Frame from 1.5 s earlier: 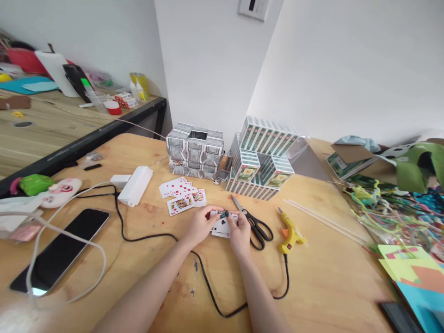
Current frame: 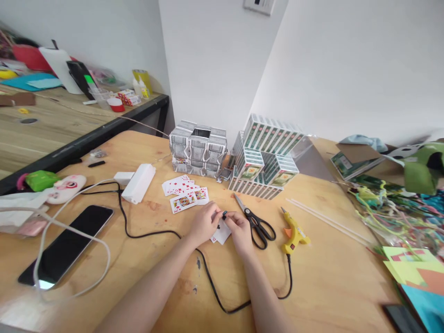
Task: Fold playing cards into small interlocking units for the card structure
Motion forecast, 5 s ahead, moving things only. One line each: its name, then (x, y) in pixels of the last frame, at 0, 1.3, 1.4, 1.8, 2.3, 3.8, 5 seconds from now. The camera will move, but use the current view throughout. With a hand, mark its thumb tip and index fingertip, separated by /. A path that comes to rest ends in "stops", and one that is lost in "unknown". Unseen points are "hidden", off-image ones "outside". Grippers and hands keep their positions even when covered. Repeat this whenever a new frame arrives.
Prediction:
ace of clubs playing card: (221, 231) (219, 261) stops
right hand: (224, 218)/(223, 218) (233, 214)/(233, 217) (235, 214)/(235, 218) (231, 216)/(231, 218) (231, 218)/(233, 220) (232, 218)/(233, 221) (231, 216)/(233, 216)

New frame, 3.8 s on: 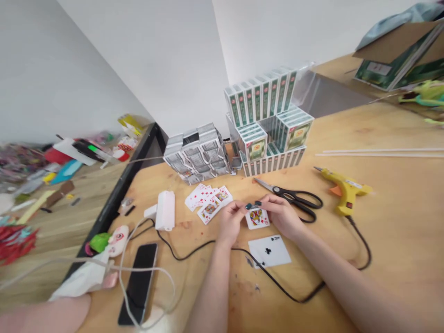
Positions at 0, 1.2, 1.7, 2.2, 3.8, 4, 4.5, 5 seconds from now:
queen of diamonds playing card: (257, 217) (256, 217) (255, 218) (252, 221) (252, 224) (253, 226) (252, 225) (249, 218)
left hand: (250, 208)/(247, 212) (249, 204)/(247, 209) (247, 204)/(244, 211) (245, 203)/(245, 211) (249, 204)/(247, 213) (248, 204)/(246, 213) (248, 203)/(245, 213) (244, 201)/(243, 205)
right hand: (260, 206)/(263, 208) (259, 203)/(262, 203) (256, 203)/(260, 205) (253, 205)/(259, 210) (255, 211)/(260, 217) (251, 211)/(259, 217) (256, 212)/(255, 216) (247, 204)/(251, 209)

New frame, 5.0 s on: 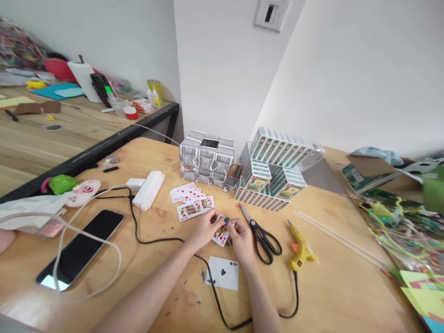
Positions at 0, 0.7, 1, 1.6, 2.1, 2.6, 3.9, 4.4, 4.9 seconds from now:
queen of diamonds playing card: (222, 234) (222, 231) (232, 229) (233, 232) (225, 235) (226, 235) (232, 233) (235, 232) (219, 203)
left hand: (226, 218)/(222, 220) (222, 215)/(219, 219) (226, 222)/(229, 222) (226, 226)/(228, 228) (225, 222)/(229, 223) (224, 225)/(231, 220) (227, 224)/(229, 231) (225, 228)/(231, 232) (215, 205)/(214, 200)
right hand: (228, 222)/(227, 227) (233, 223)/(230, 228) (236, 220)/(234, 221) (237, 221)/(233, 225) (228, 227)/(223, 216) (230, 223)/(227, 214) (238, 217)/(231, 220) (240, 217)/(233, 220) (226, 227)/(227, 231)

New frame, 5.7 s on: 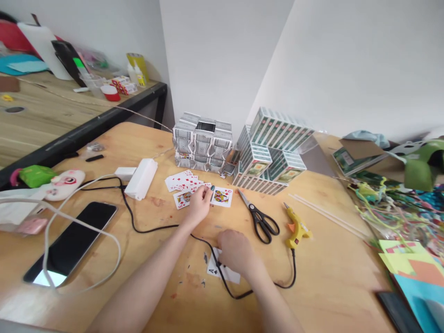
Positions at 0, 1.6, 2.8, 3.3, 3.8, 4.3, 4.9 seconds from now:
ace of clubs playing card: (223, 267) (227, 202) (222, 196) (223, 198) (226, 199) (224, 198) (232, 199)
left hand: (212, 190)/(211, 198) (221, 202)/(222, 201) (215, 197)/(214, 197) (217, 200)/(216, 199) (220, 203)/(221, 203) (217, 201)/(218, 201) (225, 208)/(227, 210)
right hand: (228, 251)/(223, 249) (234, 199)/(233, 200) unknown

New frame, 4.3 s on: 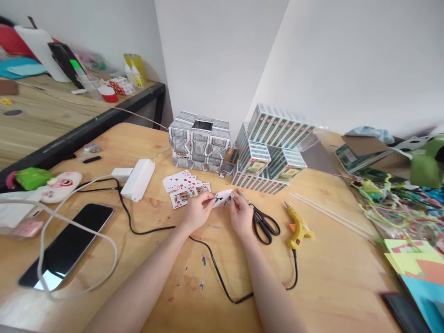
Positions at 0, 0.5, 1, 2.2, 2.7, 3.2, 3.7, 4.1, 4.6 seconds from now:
ace of clubs playing card: (222, 198) (230, 199) (226, 195) (221, 194) (227, 196) (223, 195) (225, 200) (222, 196) (212, 199)
left hand: (215, 201)/(216, 201) (223, 208)/(226, 210) (217, 203)/(219, 203) (214, 199)/(214, 199) (222, 204)/(222, 204) (218, 198)/(216, 196) (222, 202)/(218, 200) (217, 198)/(215, 197) (224, 206)/(223, 208)
right hand: (232, 200)/(228, 193) (236, 199)/(234, 193) (234, 199)/(232, 193) (231, 201)/(228, 196) (232, 200)/(230, 202) (238, 193)/(230, 192) (232, 196)/(223, 195) (223, 200)/(216, 207) (213, 207)/(207, 210)

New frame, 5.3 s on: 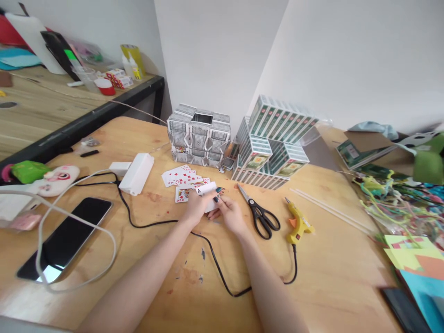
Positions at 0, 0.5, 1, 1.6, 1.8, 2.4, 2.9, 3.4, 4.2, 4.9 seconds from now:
ace of clubs playing card: (207, 190) (221, 196) stops
left hand: (218, 191)/(218, 189) (218, 195)/(221, 194) (216, 196)/(220, 192) (212, 196)/(219, 192) (214, 196)/(218, 193) (217, 197)/(217, 197) (214, 199)/(220, 194) (217, 197)/(218, 196) (214, 200)/(218, 195) (213, 200)/(219, 194)
right hand: (215, 199)/(213, 207) (228, 196)/(225, 194) (227, 197)/(225, 192) (228, 199)/(225, 192) (226, 198)/(224, 194) (229, 197)/(224, 196) stops

